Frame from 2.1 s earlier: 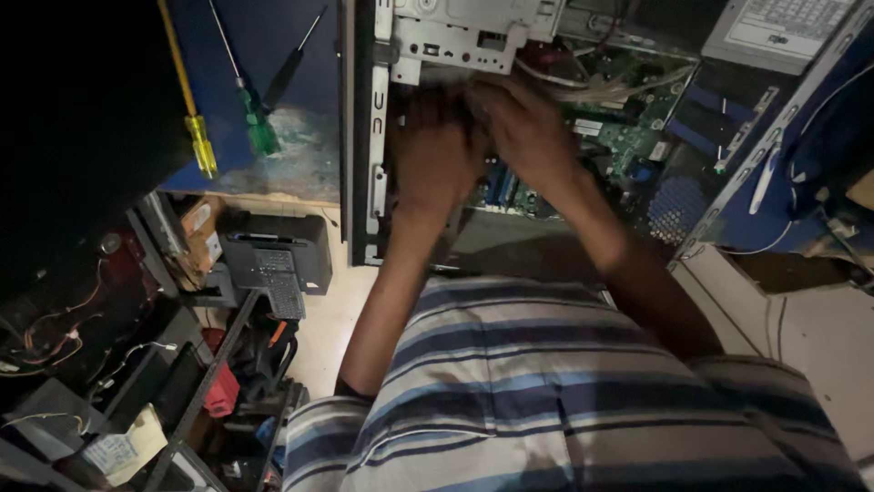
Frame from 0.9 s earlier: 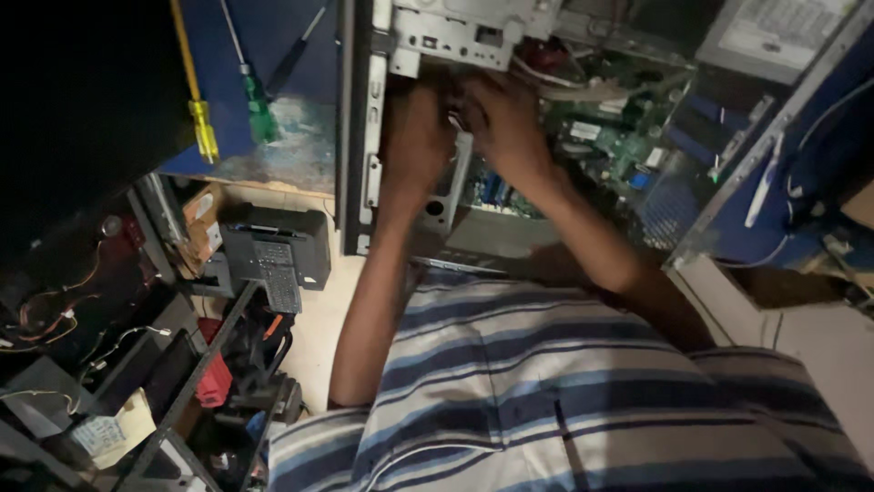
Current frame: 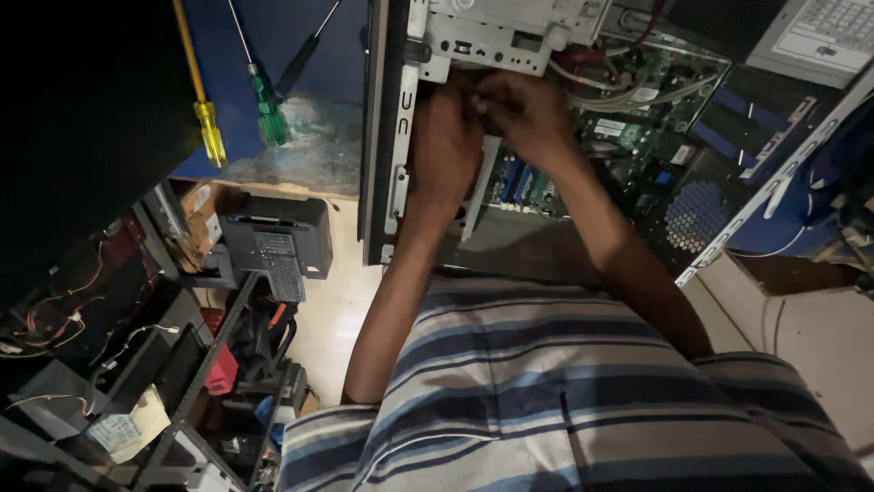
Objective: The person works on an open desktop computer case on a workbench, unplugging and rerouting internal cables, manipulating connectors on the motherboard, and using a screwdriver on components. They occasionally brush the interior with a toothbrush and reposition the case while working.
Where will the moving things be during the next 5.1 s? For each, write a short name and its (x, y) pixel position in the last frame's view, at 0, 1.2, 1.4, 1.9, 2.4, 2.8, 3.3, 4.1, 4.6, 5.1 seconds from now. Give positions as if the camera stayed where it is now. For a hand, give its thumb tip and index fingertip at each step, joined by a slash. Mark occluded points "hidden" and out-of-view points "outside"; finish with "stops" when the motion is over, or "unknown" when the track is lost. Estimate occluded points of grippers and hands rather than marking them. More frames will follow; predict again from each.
open desktop computer case: (574, 82) (579, 69) (582, 66) (584, 68) (576, 60) (578, 57) (571, 59) (581, 81) stops
red SATA data cable: (563, 63) hidden hidden hidden hidden hidden hidden hidden (553, 64) (523, 62)
left hand: (472, 106)/(469, 95) (387, 199)/(351, 157) (387, 202)/(352, 160) (389, 200)/(354, 158) (391, 201)/(355, 156) (393, 201)/(355, 157) (392, 203)/(358, 160) (496, 140)/(488, 97) (467, 120)/(461, 92) (443, 81)/(431, 54)
right hand: (484, 105)/(481, 88) (485, 109)/(471, 84) (485, 136)/(477, 107) (482, 135)/(471, 109) (476, 120)/(467, 102) (492, 139)/(481, 100) (482, 145)/(481, 107) (510, 114)/(508, 98) (539, 117)/(519, 96) (506, 111)/(489, 90)

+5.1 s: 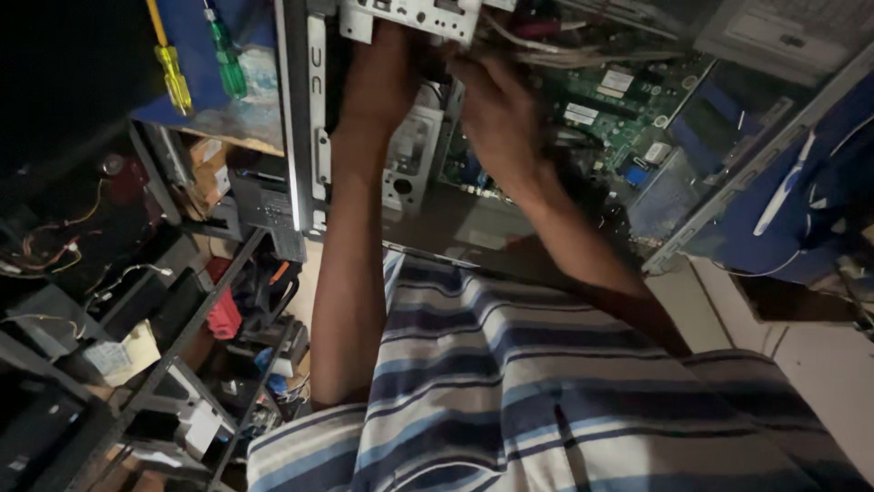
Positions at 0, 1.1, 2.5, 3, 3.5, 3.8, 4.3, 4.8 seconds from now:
left hand: (419, 48)/(408, 16) (419, 31)/outside (415, 30)/(413, 14) (418, 31)/(412, 12) (421, 32)/(406, 6) (414, 32)/(410, 24) (411, 31)/(403, 15) (417, 35)/(407, 10)
right hand: (471, 85)/(449, 59) (469, 84)/(448, 55) (463, 86)/(440, 52) (465, 83)/(444, 52) (466, 85)/(441, 49) (462, 88)/(437, 50) (458, 89)/(438, 53) (451, 99)/(442, 62)

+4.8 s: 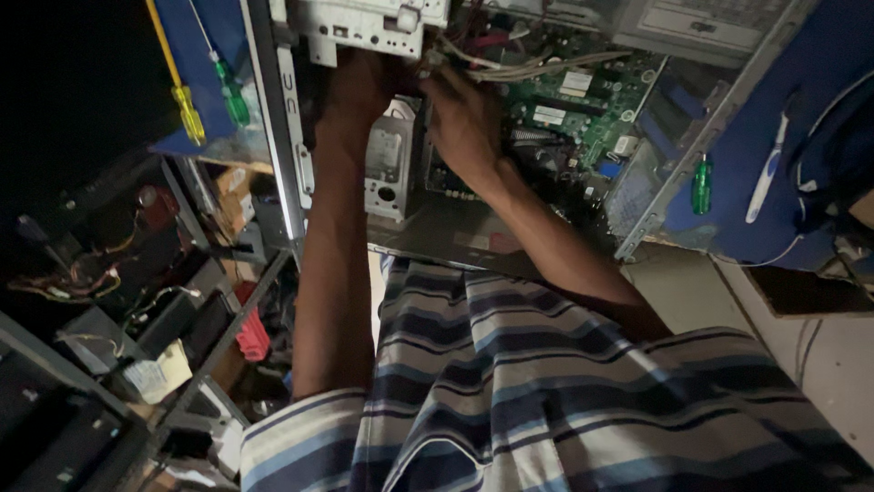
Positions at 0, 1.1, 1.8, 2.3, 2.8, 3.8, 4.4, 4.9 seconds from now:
open desktop computer case: (485, 63) (489, 52) (485, 65) (485, 78) (477, 75) (480, 87) stops
red SATA data cable: (468, 44) (444, 46) (431, 77) stops
multicolored power cable with connector: hidden outside outside outside (511, 31) (532, 155) (530, 119) (513, 35)
left hand: (401, 59)/(391, 38) (427, 63)/(408, 63) (447, 211)/(466, 204) (421, 273)/(432, 249) (383, 234)/(386, 209) (477, 237)/(487, 209) (494, 223)/(505, 206) (492, 104)/(496, 91)
right hand: (433, 113)/(420, 80) (530, 224)/(553, 211) (550, 214)/(568, 203) (549, 88)/(568, 65) unknown

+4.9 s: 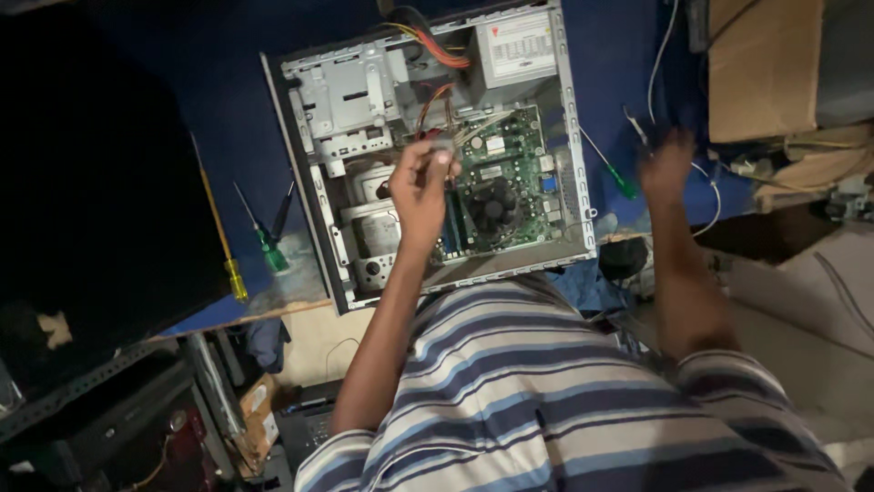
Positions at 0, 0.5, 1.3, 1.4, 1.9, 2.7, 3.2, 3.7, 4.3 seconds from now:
white and blue toothbrush: (639, 133) (629, 141) (511, 177) (502, 170) (499, 161) (509, 146) (512, 113) (502, 144) (649, 110)
multicolored power cable with connector: (444, 130) (455, 128) (456, 131) (452, 126) (450, 124) (445, 109) (438, 103) (434, 112) (414, 128)
left hand: (445, 154)/(445, 149) (473, 156)/(469, 137) (461, 157)/(457, 145) (457, 152)/(456, 141) (467, 160)/(465, 145) (450, 124)/(457, 127) (436, 131)/(441, 121) (438, 157)/(446, 133) (391, 149)/(376, 130)
right hand: (636, 132)/(659, 116) (626, 161)/(623, 153) (540, 186)/(521, 170) (534, 182)/(517, 169) (527, 177)/(514, 167) (531, 160)/(523, 150) (540, 145)/(526, 136) (539, 155)/(528, 149) (653, 134)/(653, 114)

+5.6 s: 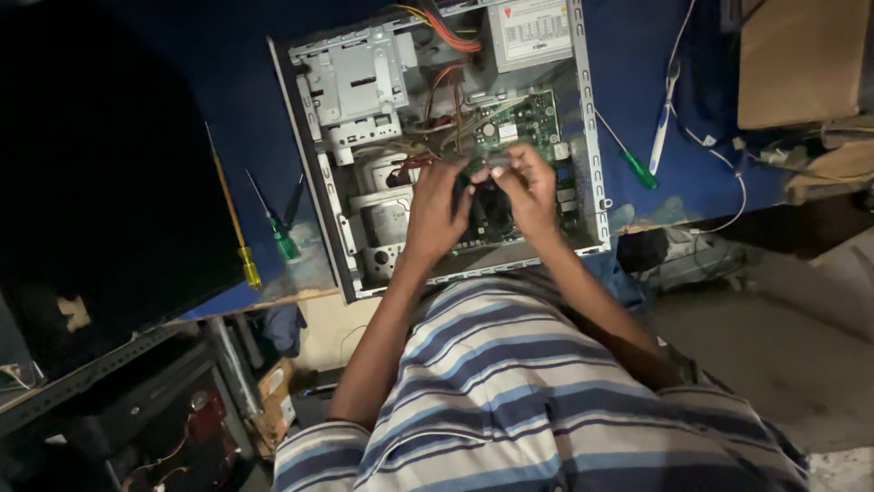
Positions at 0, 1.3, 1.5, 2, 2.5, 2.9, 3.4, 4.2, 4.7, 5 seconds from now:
multicolored power cable with connector: (464, 144) (429, 99) (428, 100) (435, 94) (432, 94) stops
left hand: (469, 189)/(465, 165) (366, 98)/(348, 70) (367, 96)/(348, 71) (381, 103)/(370, 67) (325, 98)/(297, 69) (304, 89)/(280, 66) (311, 85)/(283, 63) (307, 88)/(281, 63) stops
right hand: (494, 166)/(497, 161) (448, 98)/(424, 69) (447, 94)/(424, 68) (445, 93)/(447, 76) (446, 82)/(437, 68) (449, 88)/(434, 73) (445, 91)/(431, 75) (441, 89)/(440, 78) (437, 81)/(431, 71) (441, 89)/(430, 76)

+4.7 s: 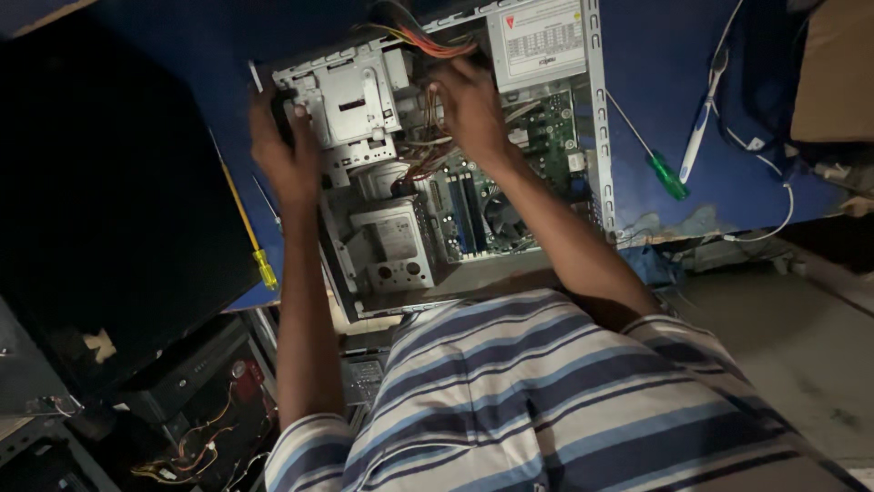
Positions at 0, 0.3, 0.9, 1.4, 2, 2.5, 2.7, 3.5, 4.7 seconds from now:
left hand: (295, 107)/(271, 83) (294, 107)/(269, 83) (299, 109)/(273, 84) (296, 109)/(277, 88) (293, 109)/(273, 86) (297, 110)/(275, 86) (295, 112)/(276, 87) (298, 111)/(280, 87) (304, 99)/(291, 93)

